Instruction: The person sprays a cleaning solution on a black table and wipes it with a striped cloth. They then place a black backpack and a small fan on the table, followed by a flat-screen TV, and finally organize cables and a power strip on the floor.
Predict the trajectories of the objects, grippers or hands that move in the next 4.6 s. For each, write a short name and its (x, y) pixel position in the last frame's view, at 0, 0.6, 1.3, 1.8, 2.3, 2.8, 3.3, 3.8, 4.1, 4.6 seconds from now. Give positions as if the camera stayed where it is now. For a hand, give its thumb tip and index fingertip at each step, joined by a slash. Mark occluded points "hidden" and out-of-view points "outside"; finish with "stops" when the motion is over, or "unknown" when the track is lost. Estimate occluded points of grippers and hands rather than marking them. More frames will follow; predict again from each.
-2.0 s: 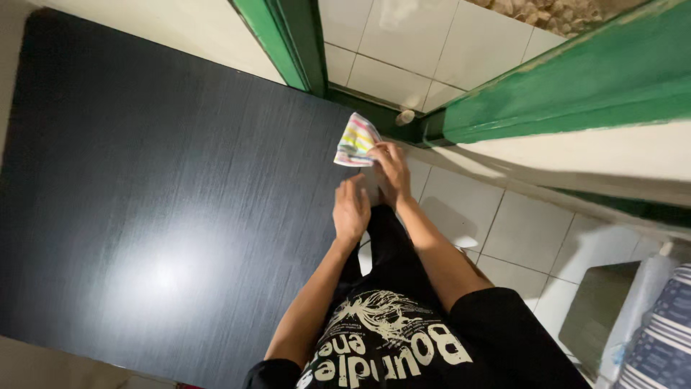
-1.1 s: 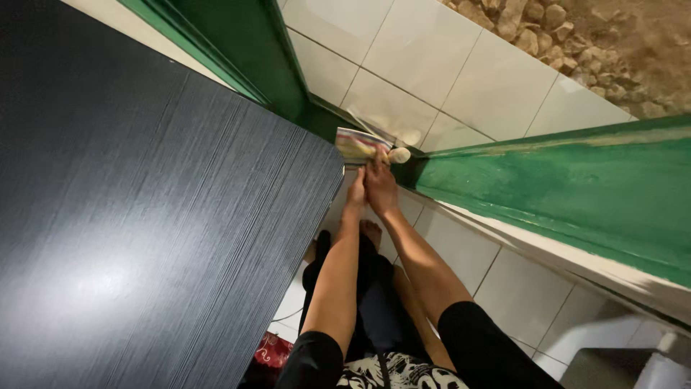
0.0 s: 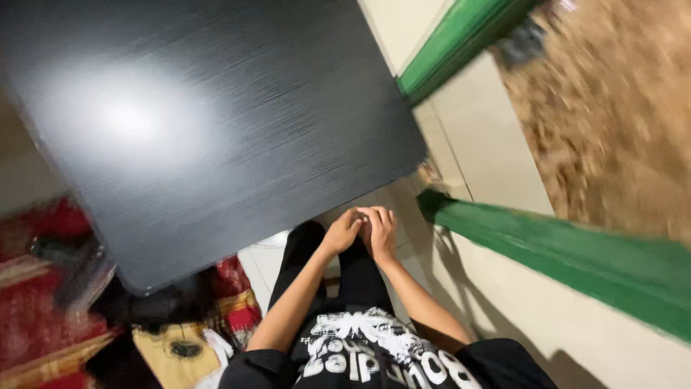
black backpack: (167, 305) (167, 305) (167, 305) (148, 291) (136, 310) (79, 361) outside outside outside (215, 91)
left hand: (358, 221)/(357, 209) (169, 273)/(166, 265) (171, 310)/(172, 310) (184, 296)/(189, 298) (155, 300)/(158, 317) (110, 363)/(118, 364) outside outside outside (264, 86)/(217, 69)
right hand: (366, 220)/(363, 211) (156, 248)/(135, 249) (121, 300)/(113, 303) (169, 302)/(146, 280) (149, 312)/(138, 300) outside outside outside (8, 241)/outside (233, 75)/outside

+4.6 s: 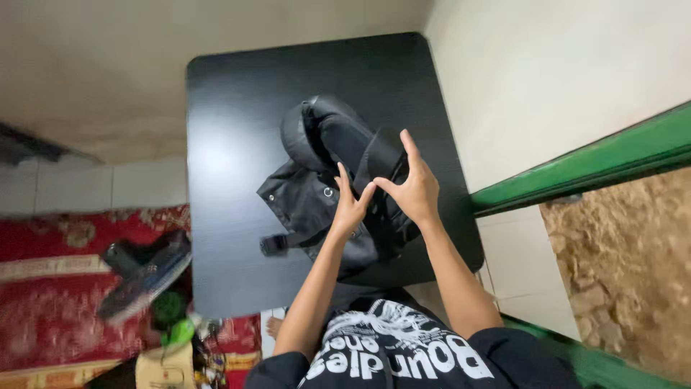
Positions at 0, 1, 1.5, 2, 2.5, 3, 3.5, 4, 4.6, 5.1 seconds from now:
black backpack: (343, 184) (371, 164) (361, 174) (360, 167) (313, 191) (311, 198) (324, 195) (324, 198) (303, 208) (312, 204)
left hand: (373, 186)/(337, 165) (362, 172)/(321, 170) (352, 175)/(313, 169) (347, 167)/(323, 144) (273, 209)/(257, 188) (269, 214)/(247, 204) (362, 173)/(325, 159) (298, 211)/(263, 173) (276, 226)/(241, 191) (345, 197)/(330, 162)
right hand: (374, 181)/(406, 135) (404, 167)/(423, 147) (354, 215)/(370, 168) (369, 192)/(376, 159) (392, 174)/(393, 166) (379, 175)/(392, 163) (380, 173)/(390, 161) (381, 173)/(391, 160) (351, 227)/(348, 225) (372, 236)/(360, 223)

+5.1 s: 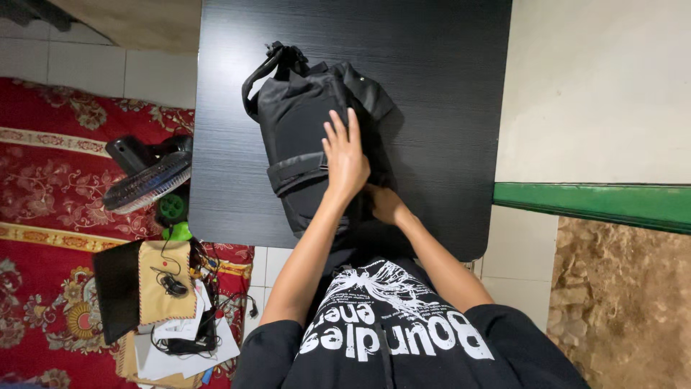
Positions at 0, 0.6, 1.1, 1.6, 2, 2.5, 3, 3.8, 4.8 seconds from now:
black backpack: (322, 149) (327, 150) (319, 156) (325, 149) (320, 149) (330, 149) (368, 134) (472, 48) (474, 45)
left hand: (355, 156)/(348, 114) (347, 142)/(323, 118) (294, 147)/(271, 129) (364, 132)/(336, 114) (274, 158)/(245, 152) (290, 161)/(273, 162) (358, 133)/(337, 103) outside (487, 38)/(462, 17)
right hand: (375, 201)/(366, 184) (377, 126)/(384, 118) (344, 113)/(334, 105) (380, 127)/(380, 118) (378, 159)/(379, 149) (380, 143)/(380, 125) (395, 147)/(413, 119) (543, 61)/(543, 52) (503, 88)/(560, 75)

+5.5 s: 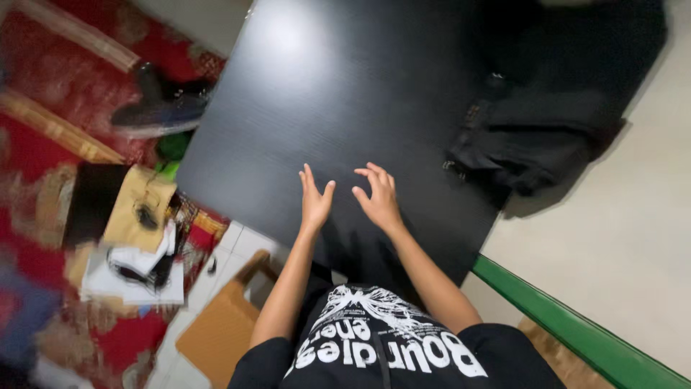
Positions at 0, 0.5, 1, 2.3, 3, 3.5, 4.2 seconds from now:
small black fan with blue blades: (160, 106) (160, 106) (160, 106) (129, 96) (40, 139) (35, 161) outside
left hand: (333, 178)/(304, 160) (215, 233)/(203, 228) (161, 218)/(153, 217) (113, 119)/(125, 133) (20, 182)/outside outside outside
right hand: (355, 185)/(359, 166) (201, 227)/(193, 211) (152, 192)/(148, 175) (116, 115)/(99, 81) outside outside/(34, 98) (0, 153)/(55, 123)

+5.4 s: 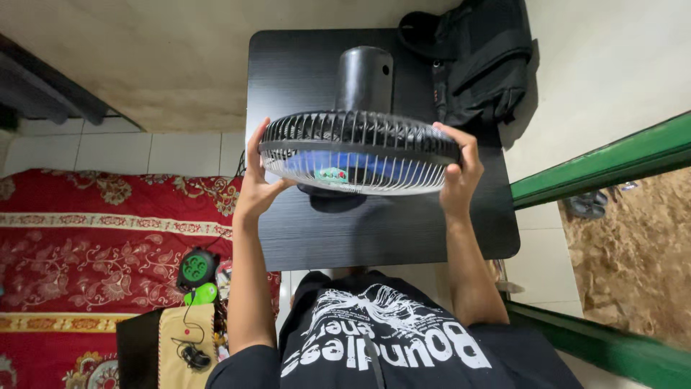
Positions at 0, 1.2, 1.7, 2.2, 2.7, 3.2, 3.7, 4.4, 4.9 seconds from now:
small black fan with blue blades: (358, 146) (335, 165) stops
left hand: (300, 185)/(264, 126) (216, 238)/(210, 224) (225, 236)/(225, 228) (248, 214)/(240, 206) (164, 184)/(177, 190) (185, 224)/(194, 204) (139, 186)/(156, 194) (223, 114)/(240, 112) (237, 141)/(240, 131)
right hand: (454, 171)/(442, 132) (223, 239)/(216, 241) (229, 194)/(238, 180) (239, 182)/(240, 177) (188, 242)/(181, 242) (195, 221)/(191, 231) (288, 285)/(290, 286) (458, 138)/(460, 120) (404, 130)/(398, 124)

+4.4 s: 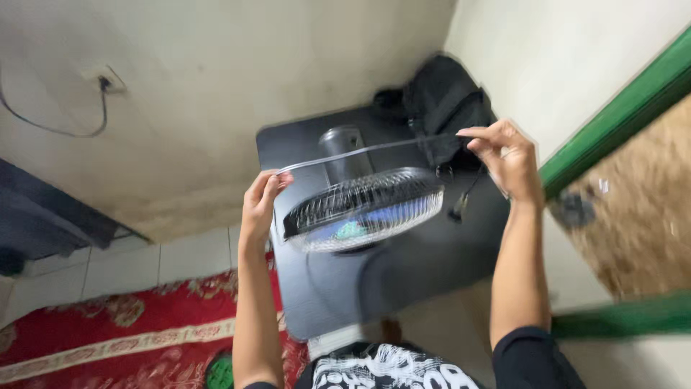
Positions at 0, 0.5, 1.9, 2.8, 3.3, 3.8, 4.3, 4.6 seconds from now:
small black fan with blue blades: (362, 202) (362, 202) (385, 103) (378, 92) (382, 95) (378, 100) stops
left hand: (274, 178)/(285, 175) (277, 206)/(277, 199) (333, 109)/(323, 94) (335, 85)/(323, 78) (359, 100)/(326, 89) (346, 114)/(313, 101) (349, 235)/(322, 236) (322, 311)/(294, 325)
right hand: (467, 145)/(465, 131) (413, 165)/(406, 163) (434, 116)/(437, 71) (422, 91)/(429, 53) (421, 87)/(443, 57) (419, 107)/(450, 83) (362, 247)/(349, 228) (331, 267)/(316, 257)

